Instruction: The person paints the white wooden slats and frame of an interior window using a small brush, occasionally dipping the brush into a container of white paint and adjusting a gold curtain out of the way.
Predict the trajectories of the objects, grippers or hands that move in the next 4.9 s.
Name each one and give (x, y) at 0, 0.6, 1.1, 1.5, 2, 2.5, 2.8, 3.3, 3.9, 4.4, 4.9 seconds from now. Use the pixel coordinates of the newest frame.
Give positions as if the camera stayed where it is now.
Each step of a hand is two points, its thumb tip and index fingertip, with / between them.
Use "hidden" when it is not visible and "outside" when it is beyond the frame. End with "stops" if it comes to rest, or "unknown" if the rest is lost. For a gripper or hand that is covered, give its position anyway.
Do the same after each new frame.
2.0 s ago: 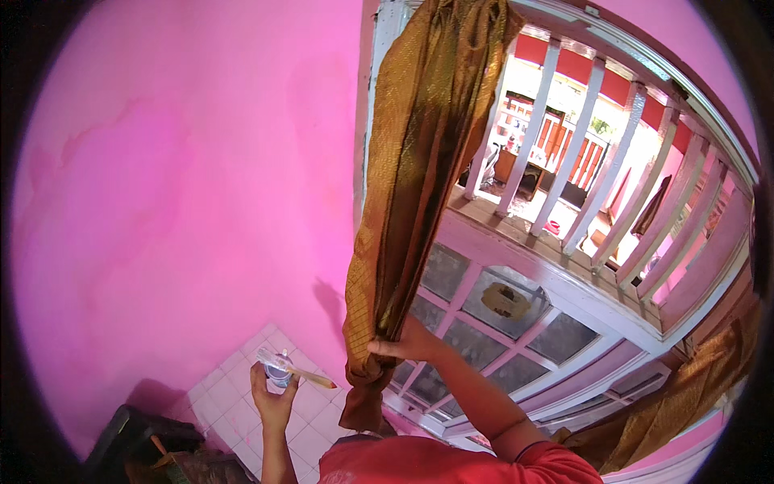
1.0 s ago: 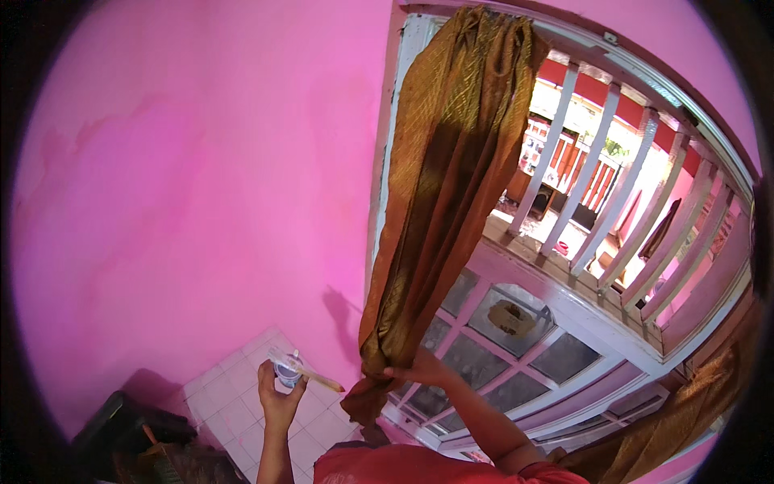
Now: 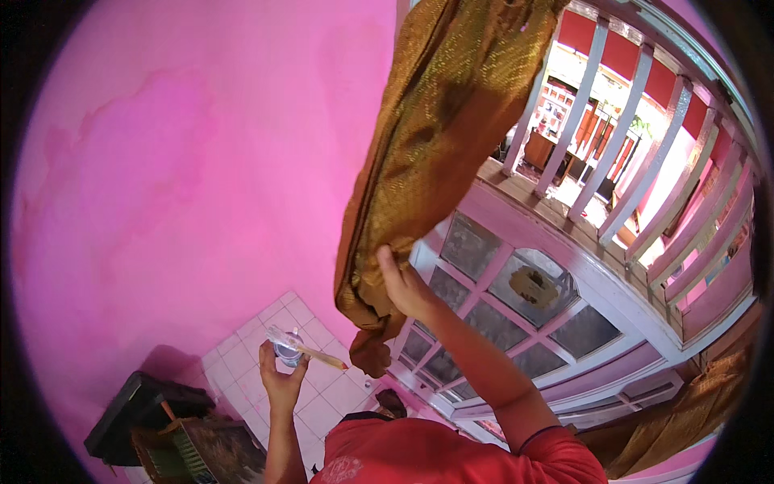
knotted gold curtain: (417, 163) (335, 106) (368, 87) (382, 88) (389, 95) (397, 104) (400, 115) (409, 131) (409, 134) (403, 147) (404, 145)
small plastic paint cup: (288, 351) (274, 359) (277, 360) (288, 357) (291, 361) (288, 360) (290, 356) stops
small wooden paintbrush with red tip: (307, 351) (291, 358) (294, 356) (304, 353) stops
left hand: (308, 358)/(285, 344) (292, 365)/(269, 353) (296, 365)/(271, 352) (306, 362)/(279, 348) (309, 366)/(282, 353) (307, 366)/(280, 351) (307, 362)/(283, 348) stops
right hand: (377, 249)/(375, 248) (304, 143)/(323, 149) (342, 105)/(346, 123) (360, 102)/(355, 112) (367, 120)/(362, 116) (369, 127)/(370, 129) (375, 154)/(377, 148) (396, 160)/(381, 160) (406, 166)/(387, 171) (396, 182)/(380, 189) (387, 194)/(372, 188)

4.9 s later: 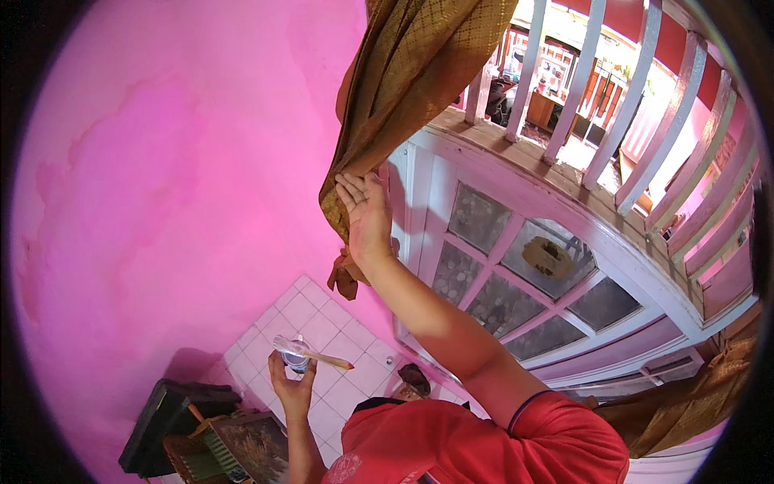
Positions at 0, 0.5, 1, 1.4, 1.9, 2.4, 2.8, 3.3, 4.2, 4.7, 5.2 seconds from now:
knotted gold curtain: (385, 115) (373, 107) (357, 105) (367, 80) (366, 75) (361, 80) (365, 75) (345, 48) (300, 133) (341, 89) (344, 109)
small plastic paint cup: (296, 357) (295, 358) (299, 359) (305, 360) (300, 365) (305, 361) (310, 353) (313, 359) (307, 363) (318, 349) (311, 347)
small wooden paintbrush with red tip: (314, 355) (313, 355) (317, 355) (321, 355) (317, 359) (322, 356) (328, 348) (330, 354) (324, 360) (337, 347) (331, 343)
left hand: (316, 362)/(290, 350) (314, 363)/(288, 351) (319, 363)/(295, 353) (324, 364)/(297, 355) (319, 367)/(295, 358) (323, 363)/(297, 354) (330, 357)/(305, 346) (331, 361)/(306, 352) (326, 368)/(301, 357) (336, 355)/(313, 344) (331, 352)/(306, 339)
right hand: (372, 174)/(355, 168) (369, 138)/(351, 149) (323, 154)/(325, 141) (317, 138)/(322, 126) (314, 143)/(330, 122) (314, 156)/(325, 125) (309, 150)/(326, 124) (279, 69)/(307, 72) (277, 98)/(300, 104) (283, 143)/(306, 144) (291, 176)/(313, 168)

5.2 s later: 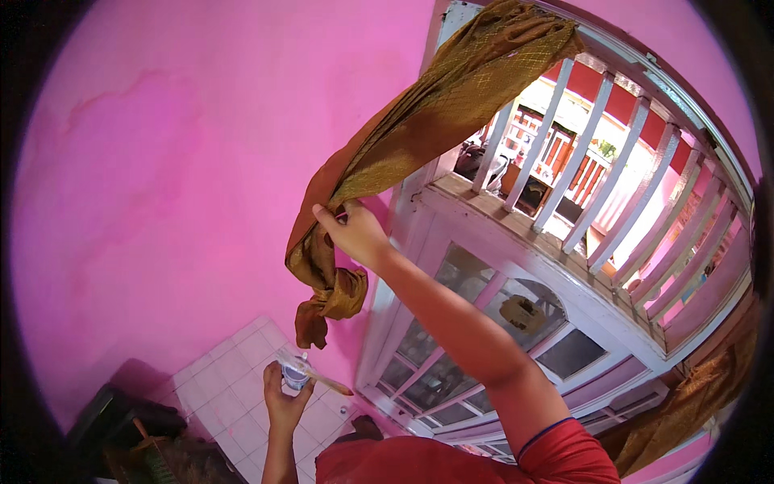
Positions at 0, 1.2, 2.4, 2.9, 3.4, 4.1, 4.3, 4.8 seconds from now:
knotted gold curtain: (375, 160) (380, 154) (395, 167) (382, 175) (388, 180) (371, 205) (414, 217) (466, 232)
right hand: (318, 207)/(334, 206) (450, 38)/(441, 51) (347, 222)/(370, 215) (384, 194)/(355, 205) (393, 204)/(363, 211) (387, 247)/(363, 246) (409, 277)/(385, 279) (456, 310)/(450, 300)

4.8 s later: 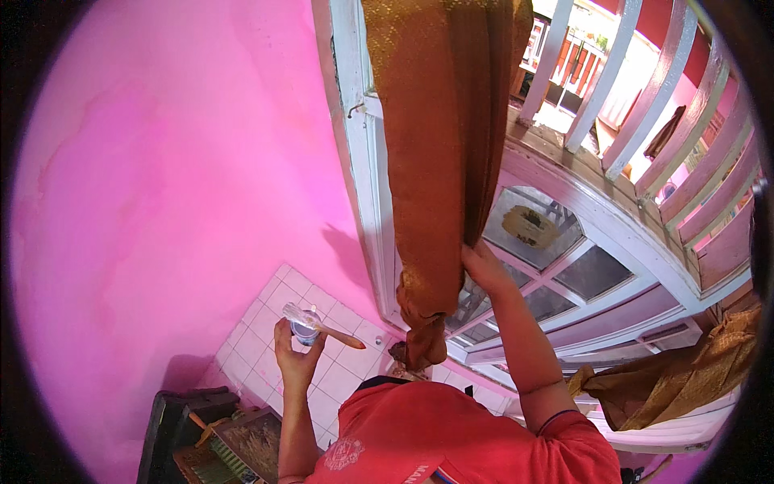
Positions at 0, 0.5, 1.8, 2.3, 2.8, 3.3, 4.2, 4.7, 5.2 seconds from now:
knotted gold curtain: (441, 139) (440, 133) (425, 112) (419, 127) (418, 136) stops
small plastic paint cup: (306, 327) (308, 330) (310, 333) (321, 331) (375, 324) (418, 318) (490, 328) (498, 323) (508, 323)
small wooden paintbrush with red tip: (324, 328) (328, 330) (329, 332) (342, 333) (397, 328) (453, 315) (549, 338) (541, 327) (552, 322)
left hand: (323, 335)/(300, 320) (326, 337)/(303, 322) (329, 339)/(303, 324) (339, 339)/(314, 320) (391, 336)/(369, 306) (428, 334)/(411, 299) (493, 346)/(493, 310) (501, 342)/(503, 306) unknown
right hand: (446, 236)/(442, 221) (446, 246)/(440, 223) (422, 266)/(428, 222) (432, 286)/(450, 233) (408, 374)/(421, 315) (471, 341)/(474, 326) (556, 343)/(565, 332) (545, 330)/(548, 323) (570, 324)/(569, 318)

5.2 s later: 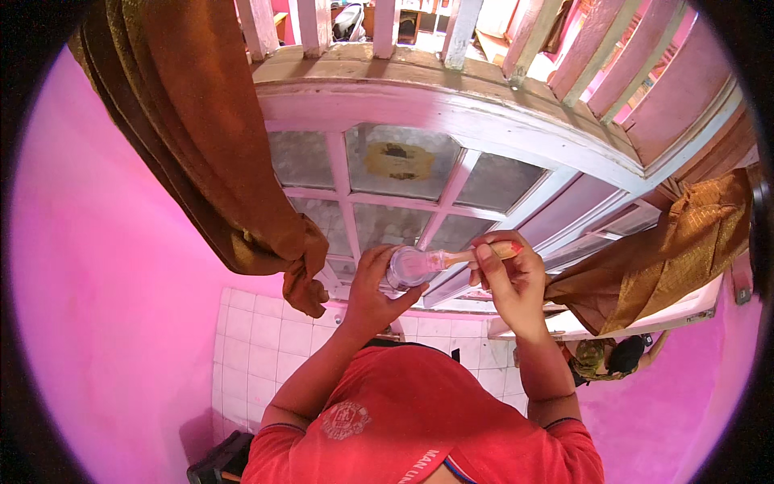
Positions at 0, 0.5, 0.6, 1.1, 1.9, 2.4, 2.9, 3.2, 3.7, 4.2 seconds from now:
small plastic paint cup: (418, 269) (429, 265) (432, 267) (457, 265) (438, 284) (420, 292) (418, 294) (409, 296) stops
small wooden paintbrush with red tip: (457, 257) (483, 263) (487, 265) (517, 266) (702, 136) hidden hidden hidden (712, 105) (686, 122)
right hand: (480, 252)/(479, 245) (526, 254)/(512, 256) (524, 258)/(512, 261) (554, 268)/(541, 270) (733, 190)/(724, 181) unknown

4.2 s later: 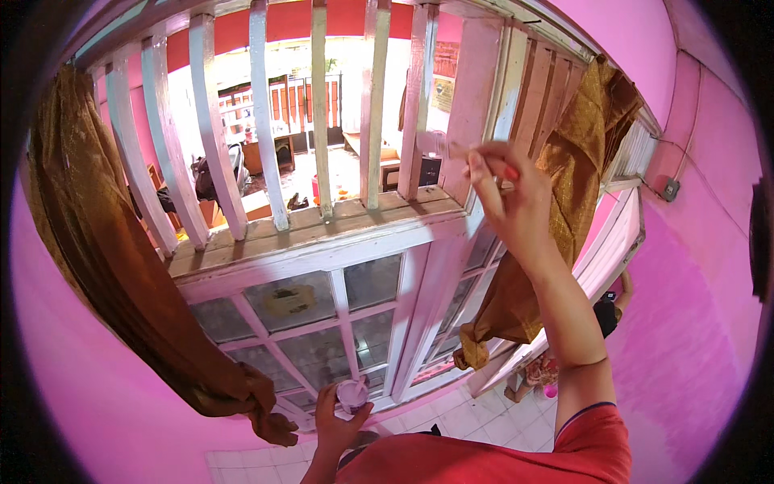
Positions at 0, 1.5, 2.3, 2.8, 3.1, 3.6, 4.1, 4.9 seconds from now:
small wooden paintbrush with red tip: (462, 154) (452, 193) (464, 172) (451, 200) (459, 172) (470, 100) (466, 70) (429, 39)
right hand: (468, 164)/(473, 151) (458, 203)/(464, 189) (477, 179)/(482, 166) (463, 198)/(464, 186) (472, 176)/(475, 162) (477, 104)/(483, 96) (485, 81)/(487, 65) (446, 80)/(440, 50)

